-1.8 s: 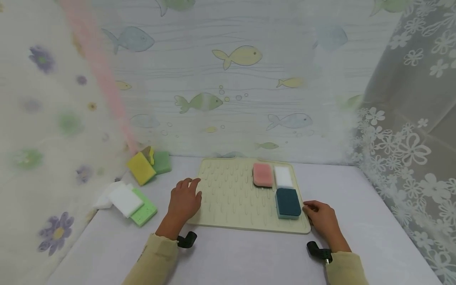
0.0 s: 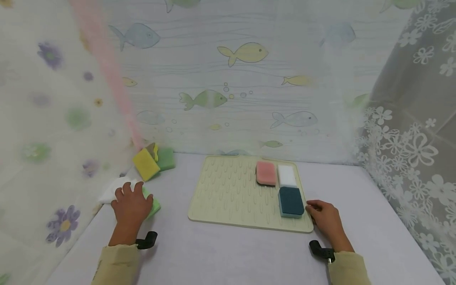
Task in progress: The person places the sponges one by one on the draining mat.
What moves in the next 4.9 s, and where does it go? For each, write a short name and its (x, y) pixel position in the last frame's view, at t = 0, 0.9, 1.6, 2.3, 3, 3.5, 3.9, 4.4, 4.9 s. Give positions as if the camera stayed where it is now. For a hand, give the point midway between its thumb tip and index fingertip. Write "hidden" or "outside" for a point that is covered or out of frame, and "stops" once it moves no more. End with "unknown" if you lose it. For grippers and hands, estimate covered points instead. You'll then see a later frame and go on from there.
white rectangular sponge: (130, 193) (132, 193) (150, 189) (177, 188) (202, 191) (215, 193) (227, 194) (240, 196) (249, 197)
left hand: (144, 190) (144, 192) (163, 192) (188, 193) (211, 197) (225, 200) (236, 201) (248, 204) (257, 206)

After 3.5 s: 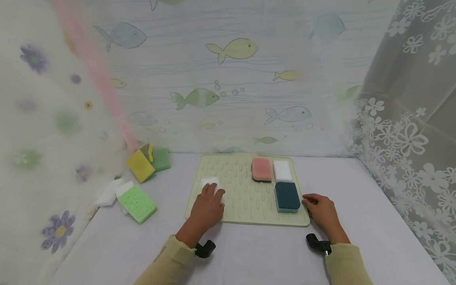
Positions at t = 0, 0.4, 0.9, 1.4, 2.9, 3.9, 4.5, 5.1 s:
white rectangular sponge: (211, 192) (223, 192) (235, 194) (244, 194) (262, 195) stops
left hand: (221, 198) (232, 199) (244, 202) (253, 203) (271, 204) (271, 206) (266, 205) (250, 203)

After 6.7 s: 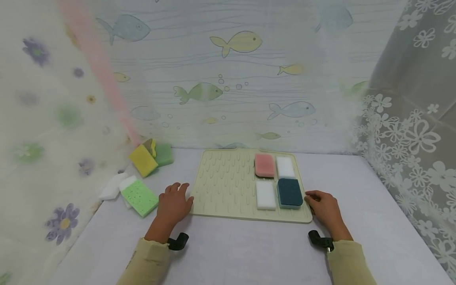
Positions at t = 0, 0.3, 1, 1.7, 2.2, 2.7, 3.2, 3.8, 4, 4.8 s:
bright green porous sponge: (140, 197) (140, 197) (140, 197) (139, 196) (139, 196) (145, 192) (153, 186) (171, 175) (178, 173) (202, 169)
left hand: (188, 191) (178, 192) (160, 194) (156, 197) (154, 197) (159, 195) (167, 188) (183, 179) (190, 177) (211, 175)

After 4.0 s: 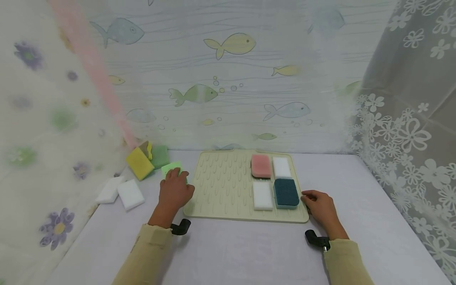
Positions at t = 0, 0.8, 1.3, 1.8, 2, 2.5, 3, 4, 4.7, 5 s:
bright green porous sponge: (174, 175) (198, 171) (210, 169) (219, 169) (221, 168) (227, 168) (234, 167) (240, 167) stops
left hand: (186, 179) (208, 177) (219, 176) (226, 174) (228, 174) (235, 174) (242, 172) (248, 173) (245, 171) (241, 171)

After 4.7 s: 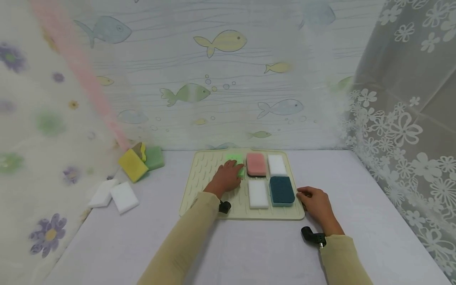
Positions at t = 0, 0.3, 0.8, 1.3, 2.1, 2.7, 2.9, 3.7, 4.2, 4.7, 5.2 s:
white rectangular sponge: (125, 197) (125, 197) (125, 197) (125, 197) (125, 197) (125, 197) (125, 197) (123, 196) (126, 196) (131, 196) (141, 194)
left hand: (240, 170) (236, 170) (224, 172) (209, 173) (183, 180) (164, 187) (155, 189) (136, 199) (137, 200) (143, 198) (153, 196)

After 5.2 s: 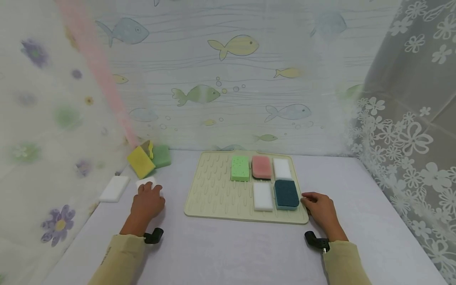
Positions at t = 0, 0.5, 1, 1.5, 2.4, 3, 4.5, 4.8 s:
white rectangular sponge: (148, 191) (164, 189) (178, 189) (193, 190) (218, 192) (233, 193) (241, 194) (241, 195)
left hand: (159, 194) (173, 193) (186, 194) (202, 196) (226, 200) (239, 201) (248, 203) (244, 200)

